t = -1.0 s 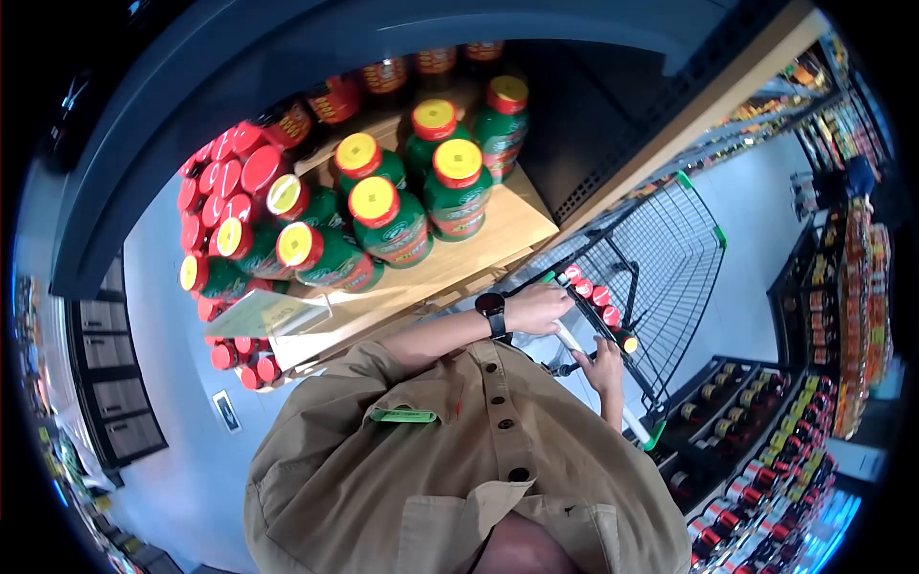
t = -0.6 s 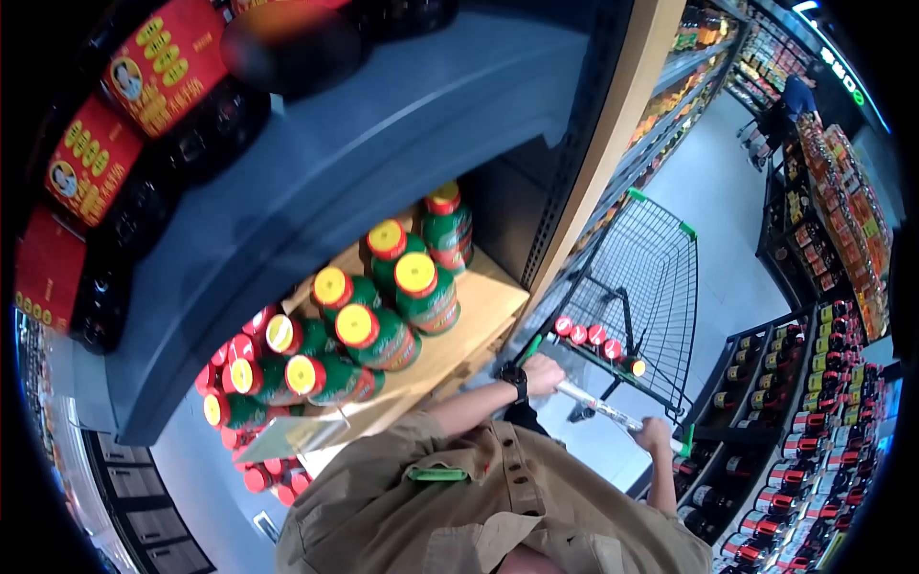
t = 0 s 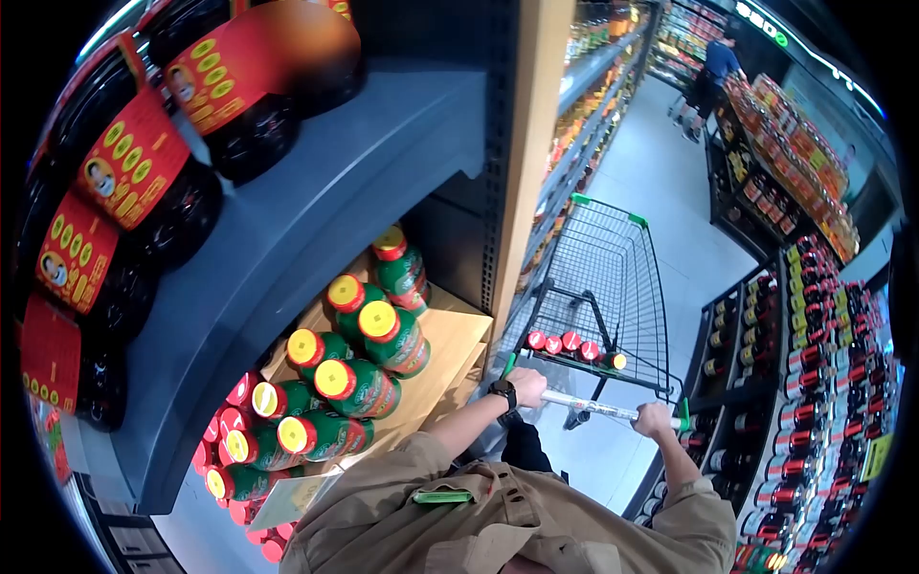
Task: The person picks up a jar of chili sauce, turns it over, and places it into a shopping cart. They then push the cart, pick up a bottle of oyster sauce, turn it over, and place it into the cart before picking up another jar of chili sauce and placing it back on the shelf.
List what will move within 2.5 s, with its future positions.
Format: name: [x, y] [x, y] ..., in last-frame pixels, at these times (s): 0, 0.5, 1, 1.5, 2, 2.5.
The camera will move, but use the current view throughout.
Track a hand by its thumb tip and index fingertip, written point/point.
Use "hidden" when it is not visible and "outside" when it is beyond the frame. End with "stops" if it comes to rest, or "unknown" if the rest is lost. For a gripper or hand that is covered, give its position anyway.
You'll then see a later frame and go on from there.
black wire shopping cart with green trim: [597, 304] [606, 302] [632, 288] [642, 282] [656, 278] [657, 262]
left hand: [536, 400]/[532, 394] [544, 395]/[537, 389] [558, 368]/[552, 364] [572, 348]/[567, 347] [594, 349]/[588, 345] [600, 331]/[595, 329]
right hand: [635, 420]/[640, 419] [640, 412]/[643, 412] [653, 384]/[655, 384] [666, 367]/[666, 368] [680, 359]/[680, 359] [681, 348]/[682, 346]

